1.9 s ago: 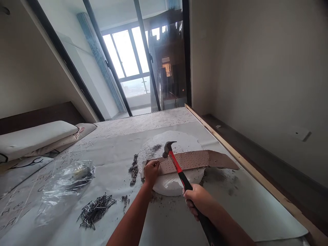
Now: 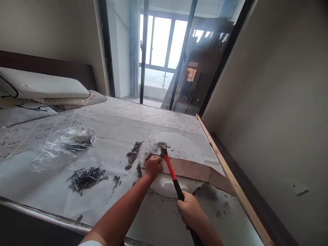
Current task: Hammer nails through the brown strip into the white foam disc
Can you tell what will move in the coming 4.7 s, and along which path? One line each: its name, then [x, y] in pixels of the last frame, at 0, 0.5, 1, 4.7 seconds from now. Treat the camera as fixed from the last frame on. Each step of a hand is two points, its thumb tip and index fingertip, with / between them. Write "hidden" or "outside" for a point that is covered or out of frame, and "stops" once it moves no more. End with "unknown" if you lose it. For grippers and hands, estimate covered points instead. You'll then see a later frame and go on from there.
claw hammer with red and black handle: [176, 182] [181, 178] [176, 184] [190, 190]
left hand: [161, 160]/[162, 164] [161, 161]/[162, 164] [159, 161]/[162, 161] [134, 198]/[132, 196]
right hand: [180, 205]/[179, 203] [181, 203]/[178, 202] [180, 206]/[178, 204] [187, 208]/[189, 204]

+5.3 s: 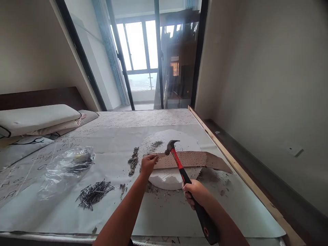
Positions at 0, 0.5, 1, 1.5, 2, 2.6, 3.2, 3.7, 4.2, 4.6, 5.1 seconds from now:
claw hammer with red and black handle: [183, 173] [181, 170] [179, 170] [173, 174] [174, 171] [172, 174] [173, 172] [174, 177] [176, 177] [159, 205] [166, 214]
small metal nail: [157, 157] [162, 158] [161, 158] [161, 159] [161, 160] [161, 160] [161, 158] [161, 162] [149, 156] [121, 162] [132, 176]
left hand: [160, 156]/[160, 158] [163, 157]/[164, 157] [162, 157]/[163, 159] [161, 158]/[163, 161] [162, 159]/[163, 162] [161, 160]/[163, 162] [161, 160]/[162, 163] [160, 161]/[162, 162] [147, 154]/[150, 155] [119, 160]/[122, 161] [132, 177]/[134, 176]
right hand: [183, 189]/[183, 187] [182, 187]/[182, 185] [180, 189]/[181, 188] [180, 195]/[179, 193] [179, 191]/[177, 191] [179, 194]/[178, 193] [179, 194]/[177, 192] [181, 195]/[177, 194] [181, 195]/[178, 195] [180, 219]/[174, 213] [179, 219]/[176, 213]

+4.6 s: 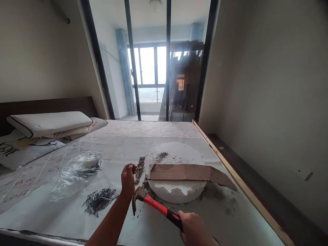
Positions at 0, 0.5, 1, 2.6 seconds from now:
claw hammer with red and black handle: [167, 213] [172, 225] [170, 226] hidden
small metal nail: [135, 167] [142, 182] hidden hidden
left hand: [133, 165]/[135, 167] [142, 182]/[144, 182] [152, 182]/[153, 176] [152, 175]/[153, 171]
right hand: [187, 230]/[181, 224] [185, 233]/[181, 227] [174, 186]/[173, 186] unknown

